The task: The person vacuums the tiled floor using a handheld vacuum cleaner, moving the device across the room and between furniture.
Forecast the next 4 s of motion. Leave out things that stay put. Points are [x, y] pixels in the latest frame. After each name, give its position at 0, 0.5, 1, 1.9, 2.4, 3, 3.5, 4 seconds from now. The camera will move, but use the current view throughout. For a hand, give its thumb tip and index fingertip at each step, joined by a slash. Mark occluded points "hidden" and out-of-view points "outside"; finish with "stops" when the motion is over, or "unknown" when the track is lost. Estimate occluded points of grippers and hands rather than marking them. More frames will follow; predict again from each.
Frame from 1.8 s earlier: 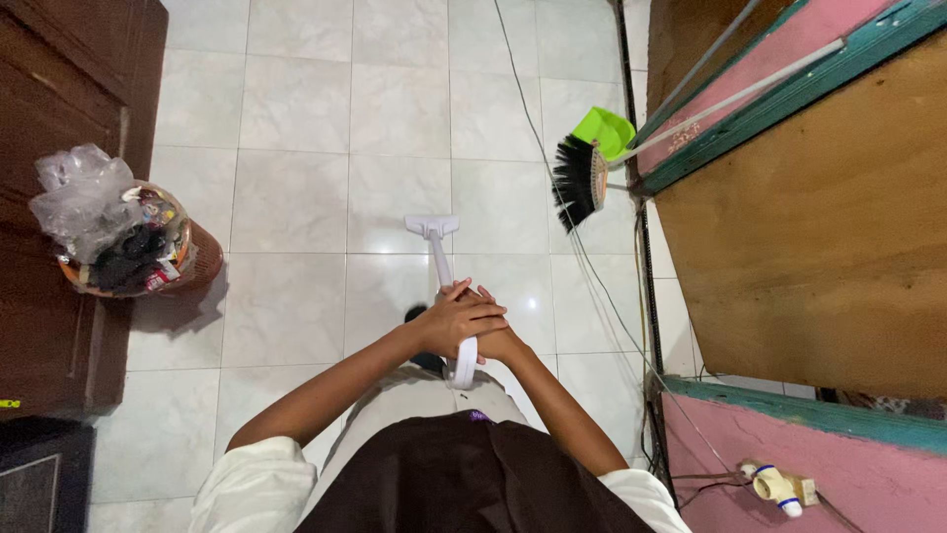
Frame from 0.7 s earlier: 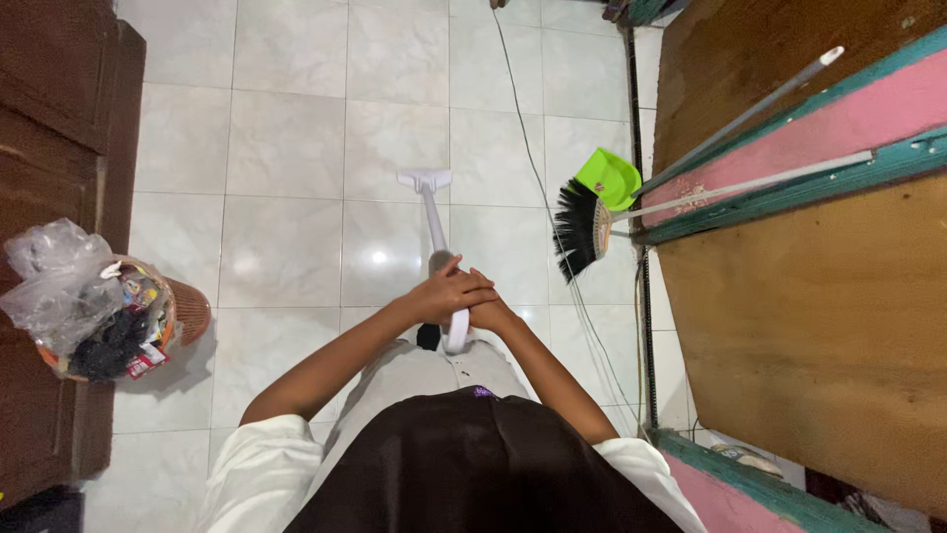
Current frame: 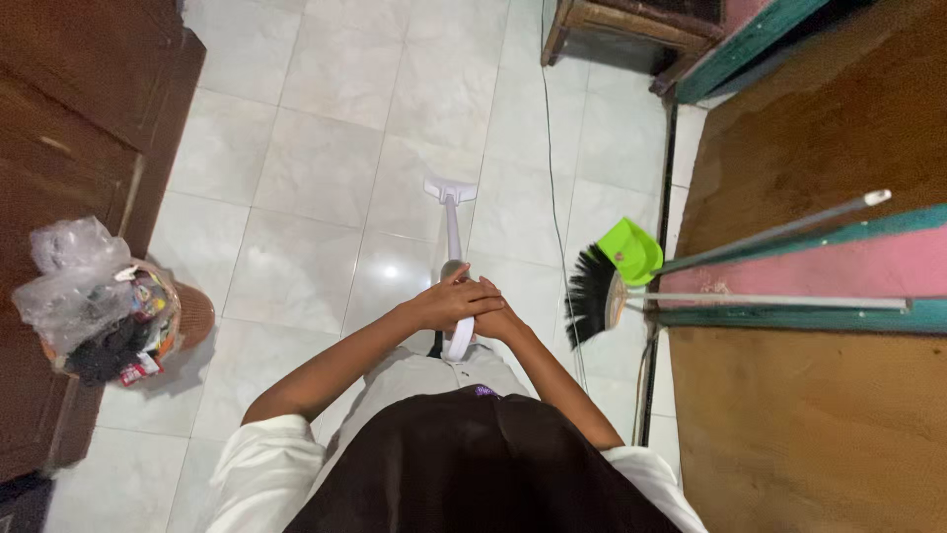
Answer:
white stick vacuum cleaner: [454, 266] [468, 211] [464, 174] [395, 255] [350, 255] [334, 174] [330, 162] [316, 254]
left hand: [472, 327]/[504, 305] [501, 277]/[516, 241] [479, 220]/[503, 199] [408, 300]/[433, 283] [412, 310]/[408, 260] [392, 218]/[382, 168] [380, 214]/[375, 168] [382, 285]/[371, 241]
right hand: [452, 316]/[448, 289] [472, 270]/[466, 257] [463, 234]/[457, 205] [394, 312]/[393, 290] [396, 297]/[389, 287] [373, 217]/[369, 209] [358, 217]/[348, 199] [366, 287]/[358, 275]

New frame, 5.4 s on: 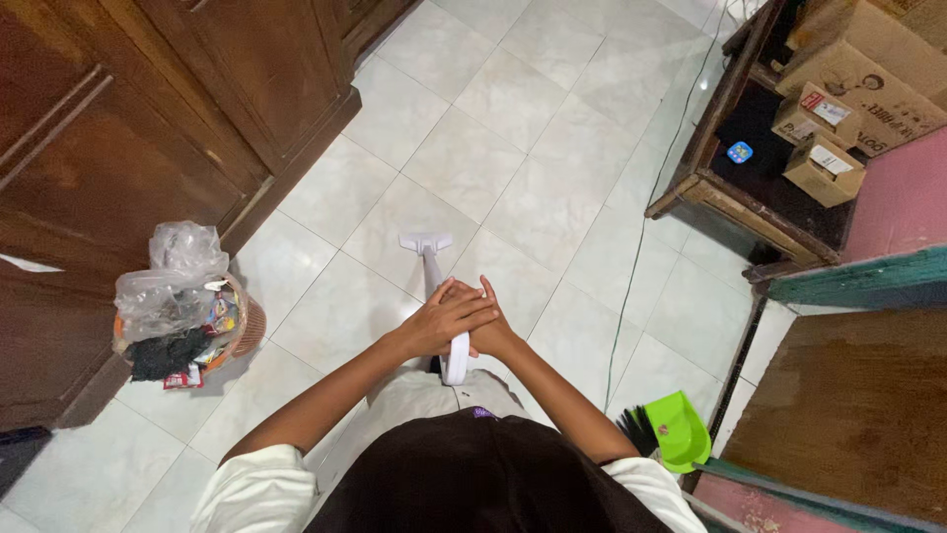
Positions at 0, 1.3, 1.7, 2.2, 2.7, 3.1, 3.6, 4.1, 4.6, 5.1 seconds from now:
white stick vacuum cleaner: [435, 287] [444, 137] [438, 108] [439, 101] [447, 52] outside outside outside outside outside
left hand: [476, 358]/[495, 315] [475, 181]/[500, 149] [471, 154]/[489, 117] [455, 135]/[471, 100] [454, 89]/[444, 93] [469, 32]/outside [473, 4]/outside outside outside outside
right hand: [443, 332]/[438, 294] [456, 192]/[447, 159] [450, 159]/[438, 134] [444, 149]/[435, 134] [445, 83]/[438, 70] [470, 18]/[447, 9] outside/[446, 16] outside outside outside

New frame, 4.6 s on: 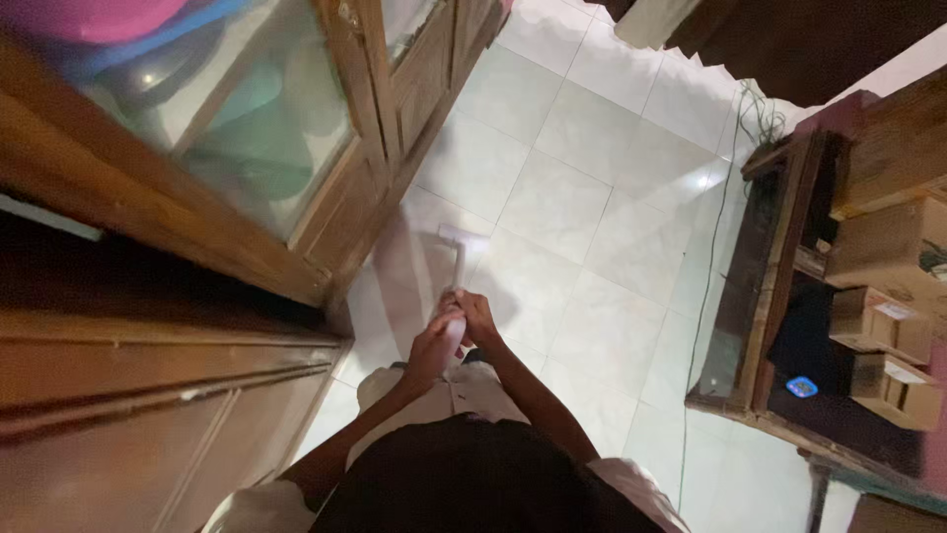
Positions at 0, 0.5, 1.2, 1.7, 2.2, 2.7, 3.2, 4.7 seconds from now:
white stick vacuum cleaner: [454, 296] [483, 243] [532, 187] [536, 208] [490, 273] [508, 242] [550, 180] [607, 80]
left hand: [454, 328]/[463, 315] [475, 282]/[482, 257] [544, 228]/[544, 193] [535, 242]/[528, 242] [490, 306]/[479, 316] [496, 288]/[489, 292] [547, 226]/[548, 216] [593, 113]/[618, 99]
right hand: [461, 295]/[446, 311] [473, 247]/[462, 260] [523, 197]/[518, 205] [543, 196]/[531, 218] [490, 326]/[493, 292] [500, 284]/[499, 246] [543, 223]/[541, 183] [594, 110]/[584, 86]

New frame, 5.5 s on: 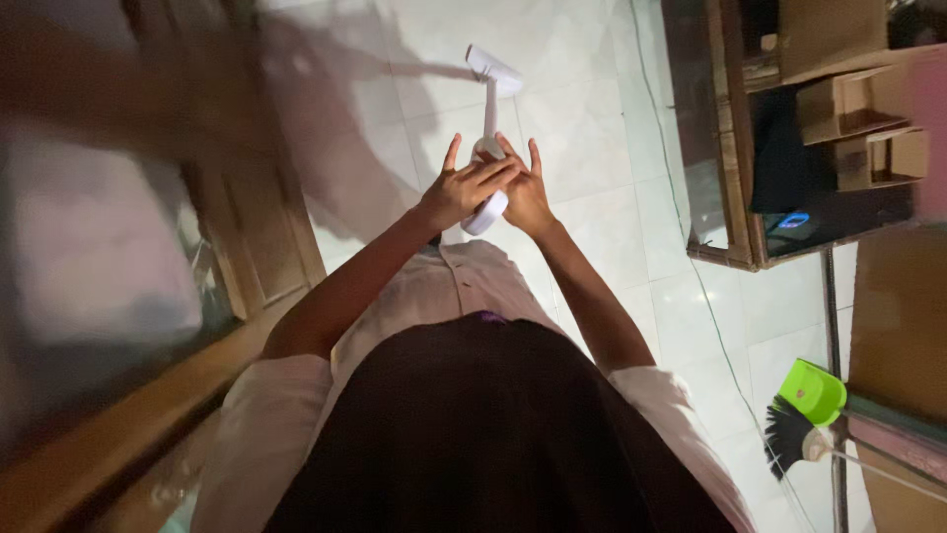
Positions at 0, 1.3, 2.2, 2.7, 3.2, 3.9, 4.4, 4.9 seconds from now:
white stick vacuum cleaner: [488, 148] [600, 46] [642, 59] [641, 98] [684, 211] [709, 284] [741, 336] [797, 389]
left hand: [494, 182]/[514, 167] [588, 78]/[614, 63] [597, 57]/[627, 64] [598, 77]/[625, 90] [651, 192]/[671, 212] [674, 274]/[694, 293] [701, 317]/[731, 340] [761, 375]/[803, 401]
right hand: [482, 190]/[478, 162] [554, 89]/[585, 67] [599, 47]/[630, 39] [606, 62]/[639, 66] [649, 187]/[680, 188] [662, 259]/[687, 263] [698, 300]/[725, 313] [760, 356]/[780, 366]

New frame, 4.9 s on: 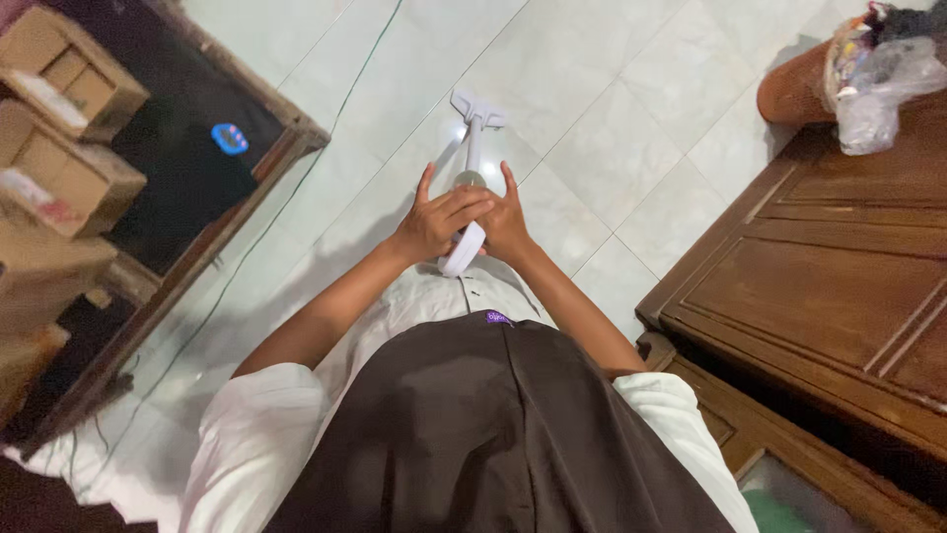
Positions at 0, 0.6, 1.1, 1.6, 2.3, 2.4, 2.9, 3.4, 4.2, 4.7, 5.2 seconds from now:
white stick vacuum cleaner: [471, 182] [515, 113] [563, 8] outside outside outside outside outside outside outside outside
left hand: [486, 252]/[489, 203] [527, 187]/[537, 133] [569, 77]/[588, 26] [588, 18]/outside outside outside outside outside outside outside outside
right hand: [457, 227]/[454, 204] [498, 166]/[499, 144] [540, 69]/[543, 40] [567, 8]/outside outside outside outside outside outside outside outside

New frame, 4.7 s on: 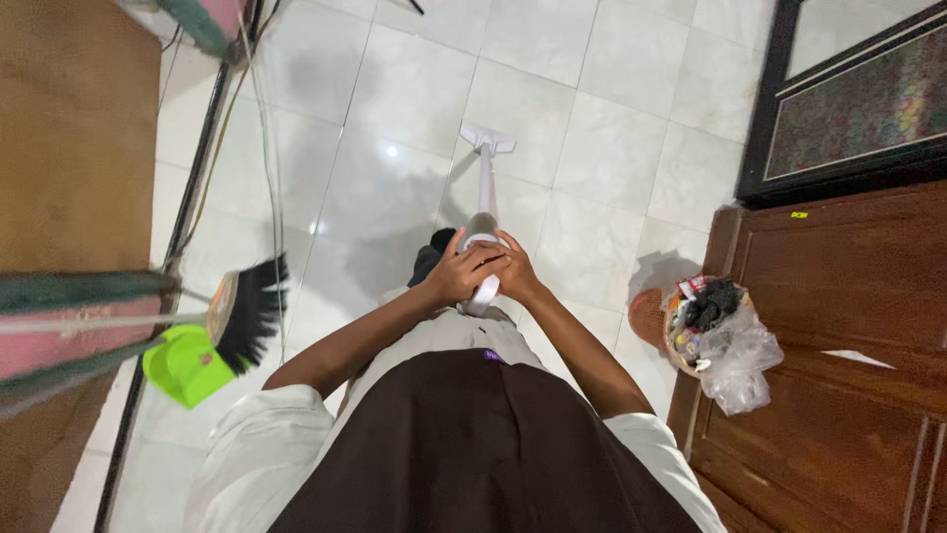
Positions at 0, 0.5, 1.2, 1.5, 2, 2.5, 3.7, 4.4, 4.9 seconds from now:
white stick vacuum cleaner: [482, 227] [493, 134] [535, 47] outside outside outside outside outside outside
left hand: [493, 277]/[505, 259] [509, 165]/[523, 155] [535, 100]/[552, 75] [562, 51]/[585, 12] outside outside outside outside outside
right hand: [474, 278]/[471, 257] [488, 179]/[485, 155] [523, 95]/[526, 73] [556, 41]/[557, 24] [591, 14]/outside outside outside outside outside

